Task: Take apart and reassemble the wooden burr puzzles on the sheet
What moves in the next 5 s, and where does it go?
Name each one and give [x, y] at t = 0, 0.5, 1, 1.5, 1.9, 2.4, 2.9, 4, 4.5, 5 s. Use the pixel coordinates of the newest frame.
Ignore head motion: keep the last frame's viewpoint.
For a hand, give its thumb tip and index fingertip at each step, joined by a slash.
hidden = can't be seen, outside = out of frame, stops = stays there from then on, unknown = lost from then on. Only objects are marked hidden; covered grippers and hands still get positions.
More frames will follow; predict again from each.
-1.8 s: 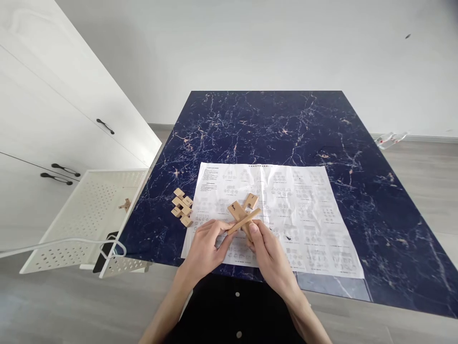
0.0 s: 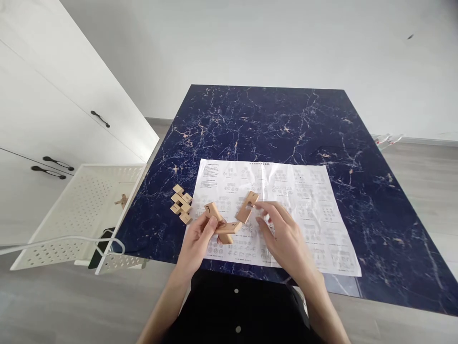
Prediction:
flat slotted wooden piece marked 2: [229, 228] [228, 230] [221, 234] [237, 246] [236, 247] [237, 243] [229, 248] [251, 226] [320, 186] [322, 194]
flat notched wooden piece: [218, 221] [221, 223] [219, 222] [222, 224] [224, 230] [225, 230] [218, 235] [244, 232] [326, 191] [319, 187]
flat slotted wooden piece marked 1: [247, 207] [250, 215] [237, 237] [233, 245] [225, 246] [225, 245] [214, 247] [234, 231] [329, 197] [323, 188]
left hand: [215, 217]/[224, 225] [214, 215]/[225, 223] [212, 216]/[223, 227] [218, 220]/[225, 232] [220, 223]/[227, 234] [219, 222]/[229, 212] [209, 217]/[224, 222] [241, 252]/[233, 206] [238, 232]/[238, 216] [234, 230]/[239, 228]
right hand: [259, 217]/[252, 206] [253, 217]/[254, 221] [253, 229]/[241, 234] [246, 234]/[237, 234] [241, 234]/[232, 235] [241, 232]/[235, 231] [232, 236]/[227, 237] [253, 222]/[247, 225] [331, 197]/[336, 197] [264, 230]/[262, 222]

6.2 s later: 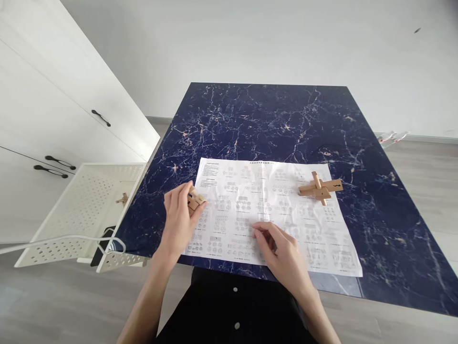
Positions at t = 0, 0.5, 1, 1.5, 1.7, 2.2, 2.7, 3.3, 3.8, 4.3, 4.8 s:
pale notched wooden block: hidden hidden [226, 225] [226, 225] [226, 226] [227, 225] [223, 223] [221, 222] [222, 222] [210, 206] [211, 222]
pale notched wooden block: [192, 204] [235, 226] [232, 220] stops
pale notched wooden block with markings: [197, 197] [242, 224] [240, 217] [240, 217] [241, 218] [243, 218] [245, 222] [250, 226] [249, 231] [252, 234] [247, 228]
left hand: [203, 204]/[196, 181] [249, 233]/[249, 201] [239, 235]/[233, 202] [238, 234]/[233, 203] [237, 236]/[234, 204] [238, 236]/[236, 205] [230, 237]/[223, 204] [225, 234]/[221, 205] [226, 234]/[223, 206] [209, 216]/[210, 199] [206, 204]/[214, 204]
right hand: [258, 233]/[252, 232] [258, 232]/[252, 231] [257, 232]/[251, 230] [257, 230]/[251, 230] [250, 231]/[248, 223] [247, 233]/[242, 219] [246, 233]/[245, 227] [244, 235]/[251, 213] [240, 244]/[248, 215] [247, 238]/[244, 228] [252, 227]/[245, 229]

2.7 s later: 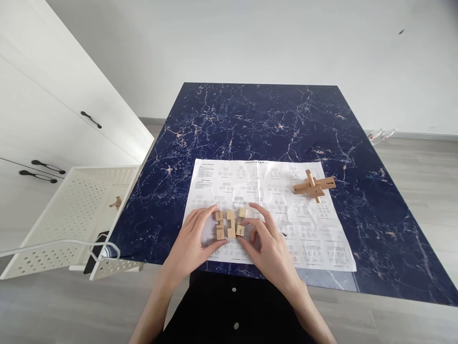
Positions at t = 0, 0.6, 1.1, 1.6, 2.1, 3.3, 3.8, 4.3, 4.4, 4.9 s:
pale notched wooden block: [219, 226] [217, 224] [218, 224] [206, 209] [207, 225] [208, 217] [232, 221] [234, 228] [234, 229] [236, 236]
pale notched wooden block with markings: [241, 223] [246, 227] [245, 232] [248, 235] [243, 229] [257, 214] [247, 228] [235, 231] [235, 231] [235, 235]
left hand: [226, 239]/[219, 205] [222, 236]/[217, 206] [222, 235]/[219, 207] [205, 218]/[206, 201] [202, 206]/[210, 206] [214, 213]/[222, 207] [234, 229]/[239, 216] [238, 241]/[236, 214] [238, 243]/[237, 215] [241, 251]/[244, 231]
right hand: [243, 234]/[242, 228] [241, 236]/[247, 214] [236, 246]/[245, 216] [243, 239]/[241, 229] [249, 228]/[242, 230] [260, 224]/[251, 224] [247, 231]/[242, 226] [242, 237]/[241, 232] stops

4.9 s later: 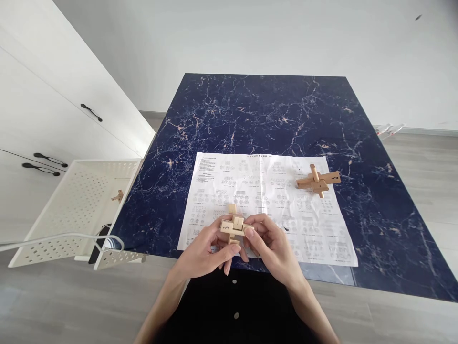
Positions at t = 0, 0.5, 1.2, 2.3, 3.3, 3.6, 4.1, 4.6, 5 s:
pale notched wooden block: [237, 229] [234, 230] [234, 231] [216, 222] [227, 235] [232, 236] [233, 237] [234, 245] [262, 221]
pale notched wooden block: [232, 210] [232, 210] [232, 210] [238, 221] [239, 235] [241, 238] [237, 244] [233, 247] [261, 226]
pale notched wooden block with markings: [235, 228] [234, 227] [234, 225] [215, 217] [222, 230] [228, 232] [232, 233] [231, 246] [260, 221]
left hand: [242, 244]/[245, 224] [242, 244]/[244, 223] [241, 246]/[245, 222] [225, 241]/[222, 206] [241, 251]/[231, 214] [241, 249]/[235, 215] [242, 251]/[240, 216] [242, 265]/[242, 223] [249, 261]/[238, 207]
right hand: [244, 228]/[242, 228] [242, 228]/[241, 227] [243, 222]/[241, 228] [232, 234]/[237, 209] [245, 228]/[225, 227] [244, 232]/[233, 219] [237, 239]/[225, 233] [242, 234]/[249, 255] [275, 218]/[272, 245]

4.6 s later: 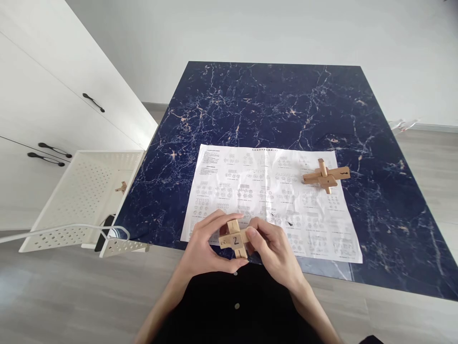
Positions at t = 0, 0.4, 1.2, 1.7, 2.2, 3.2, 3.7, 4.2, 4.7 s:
pale notched wooden block: [237, 238] [266, 214] [335, 206] stops
pale notched wooden block: [235, 240] [265, 219] [342, 207] stops
pale notched wooden block with markings: [233, 239] [264, 214] [336, 208] stops
left hand: [244, 257]/[245, 216] [252, 254]/[241, 200] [244, 226]/[248, 211] stops
right hand: [245, 227]/[252, 248] [279, 212]/[275, 239] [260, 229]/[256, 234] stops

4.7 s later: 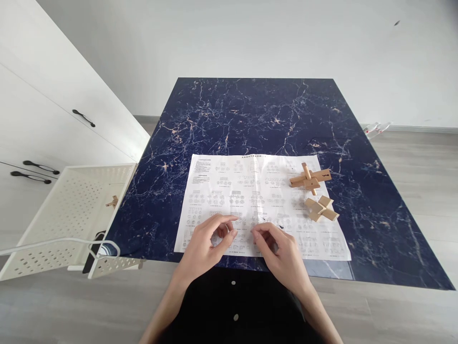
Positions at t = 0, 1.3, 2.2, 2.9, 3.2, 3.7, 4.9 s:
flat slotted wooden piece marked 2: [312, 184] [312, 184] [316, 177] [239, 227] [234, 233] [234, 234] [236, 248]
flat notched wooden piece: [308, 178] [308, 178] [313, 175] [238, 231] [233, 236] stops
flat slotted wooden piece marked 1: [313, 179] [313, 179] [315, 181] [241, 229] [236, 234] [234, 235] [235, 246]
left hand: [236, 232]/[241, 219] [236, 232]/[241, 221] [236, 232]/[240, 221] [248, 265]/[229, 202] [251, 270]/[241, 212] [250, 270]/[239, 215] [250, 273]/[241, 216]
right hand: [255, 233]/[251, 239] [274, 206]/[279, 195] [288, 197]/[297, 188] [254, 232]/[261, 241] [245, 238]/[257, 248] [242, 237]/[255, 244] [248, 249]/[245, 247]

